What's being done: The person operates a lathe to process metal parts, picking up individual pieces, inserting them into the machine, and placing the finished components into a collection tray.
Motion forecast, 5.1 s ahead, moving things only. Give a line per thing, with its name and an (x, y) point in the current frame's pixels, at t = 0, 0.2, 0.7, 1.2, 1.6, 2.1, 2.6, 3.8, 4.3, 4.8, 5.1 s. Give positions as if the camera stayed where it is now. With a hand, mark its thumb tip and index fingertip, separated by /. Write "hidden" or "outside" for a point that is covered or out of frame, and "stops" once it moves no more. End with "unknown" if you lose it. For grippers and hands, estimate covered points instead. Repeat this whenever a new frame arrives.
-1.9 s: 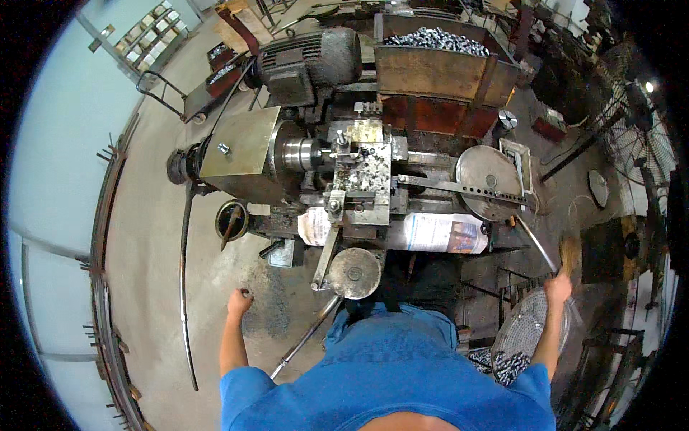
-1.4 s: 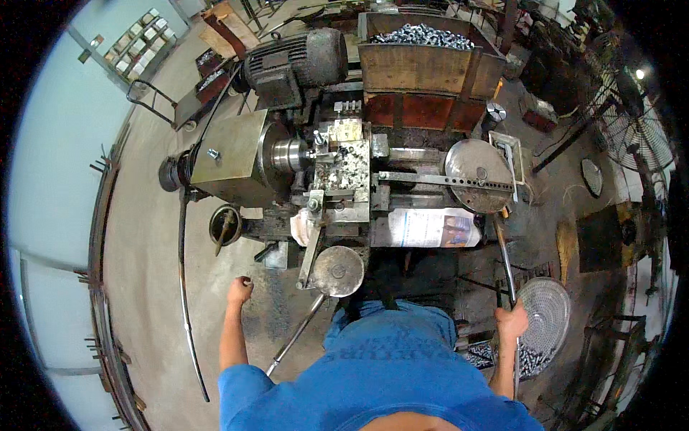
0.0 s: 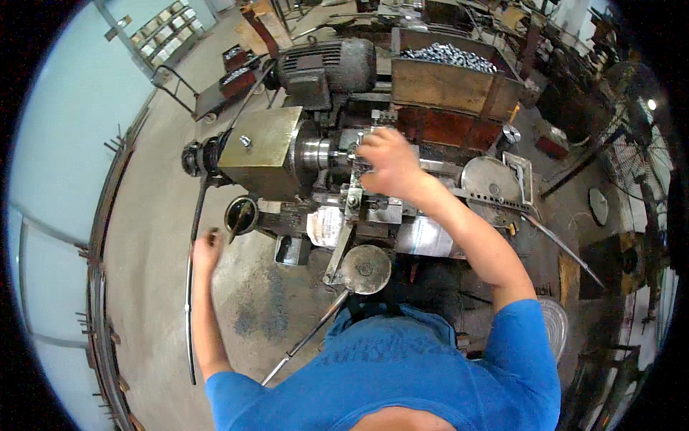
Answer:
long chuck clamping lever: (189, 280) (185, 284) (213, 287) (208, 246) hidden hidden hidden (205, 278) (213, 279) (174, 271) (186, 281)
small metal sleeve: (342, 155) (328, 153) (364, 109) hidden hidden hidden hidden hidden hidden hidden hidden
small metal sleeve: hidden hidden hidden hidden hidden (528, 359) (530, 347) (341, 155) (340, 150) (338, 148) (337, 156)
left hand: (220, 239)/(214, 235) (188, 267)/(178, 267) (222, 270)/(218, 274) (216, 262)/(212, 259) (228, 247)/(227, 251) (220, 258)/(220, 264) (213, 261)/(210, 268) (245, 232)/(249, 224) (224, 292)/(215, 291) (175, 274)/(172, 269) (274, 263)/(268, 260)
right hand: (373, 177)/(367, 157) (333, 176)/(333, 166) (375, 138)/(376, 120) (479, 221)/(485, 201) (520, 354)/(524, 359) (530, 360)/(533, 363) (529, 344)/(530, 347) (353, 188)/(351, 174) (335, 167)/(342, 159) (334, 163)/(333, 154) (430, 189)/(428, 175)

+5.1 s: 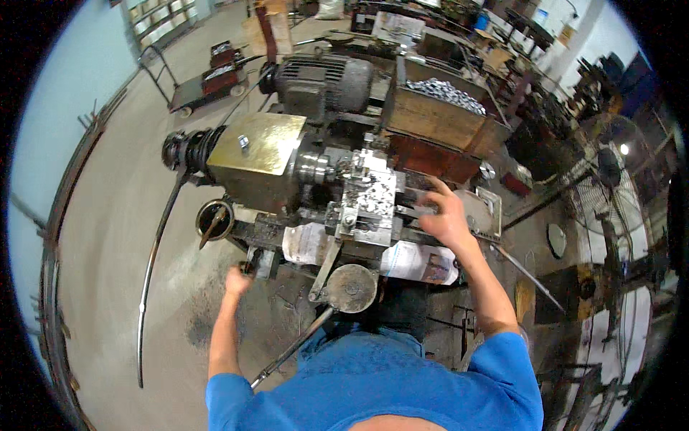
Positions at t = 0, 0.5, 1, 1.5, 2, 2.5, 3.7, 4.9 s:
steel feed lever on round disc: (530, 276) (528, 278) (490, 322) (493, 314) (527, 274) (531, 280) stops
long chuck clamping lever: (149, 275) (149, 275) (149, 275) (149, 275) (149, 275) (149, 275) (177, 251) (173, 212)
left hand: (247, 271)/(240, 266) (234, 273)/(229, 265) (223, 303)/(224, 296) (236, 275)/(233, 265) (261, 269)/(249, 268) (213, 242)/(207, 236) (191, 258)/(186, 253) (195, 251)/(194, 252)
right hand: (425, 217)/(425, 204) (528, 284)/(536, 271) (483, 339)/(495, 335) (492, 328)/(505, 322) (514, 277)/(525, 266) (377, 196)/(376, 177) (420, 249)/(425, 227) (502, 377)/(502, 383)

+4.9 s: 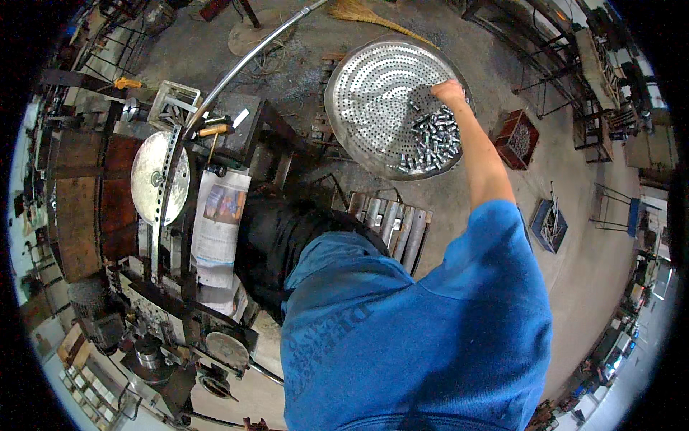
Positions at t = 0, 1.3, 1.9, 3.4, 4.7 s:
steel feed lever on round disc: (258, 50) (258, 50) (258, 50) (307, 110) (258, 55)
long chuck clamping lever: (221, 422) (266, 420) (275, 428) stops
small metal sleeve: (435, 92) (152, 288) (153, 282) (164, 295) (164, 295)
left hand: (244, 407)/(246, 404) (280, 414)/(276, 419) (287, 430)/outside (298, 371)/(296, 371) (256, 349)/(251, 353)
right hand: (429, 88)/(440, 87) (155, 336)/(148, 333) (152, 345)/(145, 334) (342, 115)/(342, 99) (192, 120)/(174, 105)

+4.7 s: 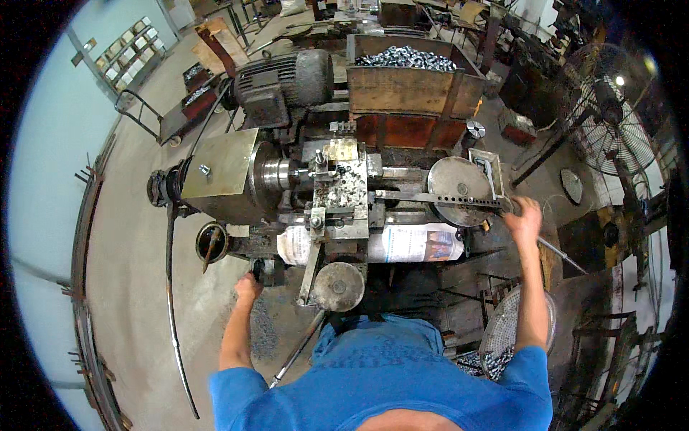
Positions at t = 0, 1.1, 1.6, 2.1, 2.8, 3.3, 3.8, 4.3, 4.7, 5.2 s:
long chuck clamping lever: (170, 307) (188, 293) (171, 240) (174, 265) (190, 329) (190, 329) (182, 311) (195, 310) (154, 307) (168, 308)
small metal sleeve: (301, 173) (334, 121) hidden hidden hidden hidden hidden hidden hidden hidden
small metal sleeve: hidden hidden hidden (517, 339) (448, 258) (353, 251) (302, 166) (304, 165) (299, 165) (303, 173)
left hand: (261, 282)/(252, 276) (198, 299)/(197, 300) (189, 294)/(186, 295) (204, 277)/(201, 282) (278, 262)/(281, 252) (343, 259)/(345, 263) (189, 300)/(180, 294) (203, 320)/(196, 322) (155, 308)/(152, 304) (250, 282)/(247, 276)
right hand: (510, 215)/(517, 198) (331, 142)/(333, 127) (420, 222)/(425, 199) (513, 340)/(519, 340) (451, 282)/(448, 270) (362, 289)/(349, 268) (310, 185)/(311, 175) (299, 180)/(306, 173) (296, 175)/(298, 168) (480, 214)/(480, 203)

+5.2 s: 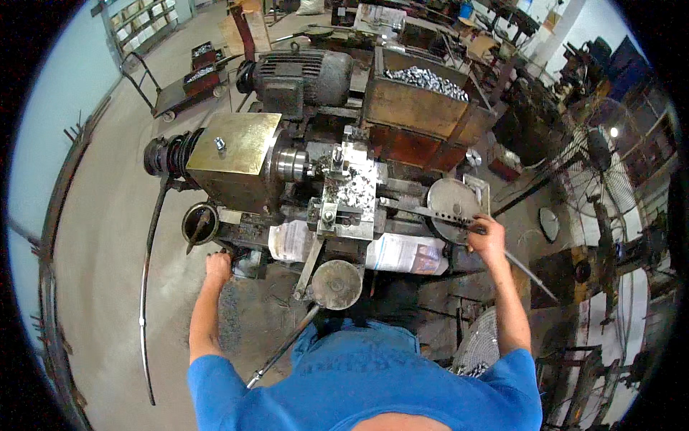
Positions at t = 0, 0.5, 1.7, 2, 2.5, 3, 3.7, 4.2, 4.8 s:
steel feed lever on round disc: (519, 265) (502, 284) (519, 259) stops
long chuck clamping lever: (143, 289) (143, 289) (143, 289) (143, 289) (149, 281) (169, 287) (163, 218) (160, 249) (160, 281)
small metal sleeve: (313, 167) (313, 167) (313, 167) (313, 167) (313, 165) (299, 166) hidden hidden hidden
left hand: (229, 273)/(227, 266) (213, 301)/(209, 295) (238, 261)/(230, 260) (245, 269)/(234, 266) (150, 245)/(145, 243) (180, 292)/(172, 296) (182, 276)/(180, 277) (191, 261)/(190, 262) (173, 273)/(171, 276)
right hand: (470, 233)/(472, 223) (504, 296)/(512, 291) (509, 265)/(524, 251) (493, 266)/(503, 252) (328, 188)/(329, 173) (308, 188)/(309, 175) (397, 256)/(403, 240) (494, 370)/(499, 374) (504, 370)/(508, 376)

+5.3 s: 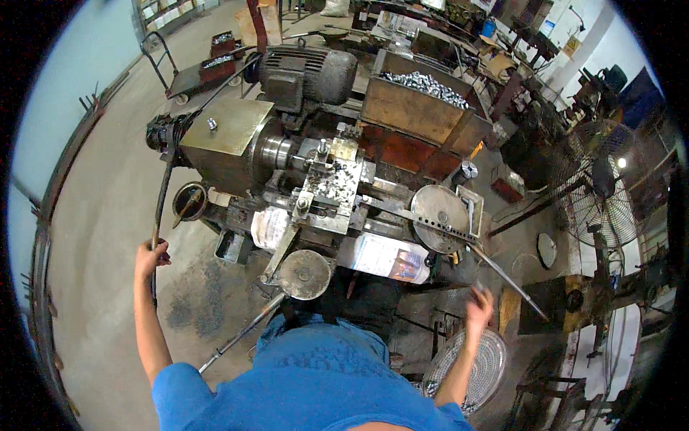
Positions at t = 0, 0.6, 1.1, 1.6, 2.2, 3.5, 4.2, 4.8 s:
long chuck clamping lever: (154, 246) (168, 258) (153, 263) (131, 255) (131, 255) (131, 255) (131, 255) (154, 252)
small metal sleeve: (476, 293) (297, 154) (290, 154) (302, 157) (302, 157) (302, 157) (302, 157) (295, 157)
left hand: (165, 241)/(164, 244) (169, 271)/(158, 267) (143, 269)/(139, 267) (163, 237)/(157, 231) (213, 248)/(209, 241) (230, 246)/(221, 244) (196, 228)/(194, 224) (161, 256)/(155, 258)
right hand: (468, 305)/(475, 292) (301, 172)/(306, 162) (291, 167)/(294, 161) (345, 185)/(346, 167) (500, 289)/(511, 278) (503, 283)/(512, 279) (375, 199)/(376, 176) (303, 169)/(308, 162)

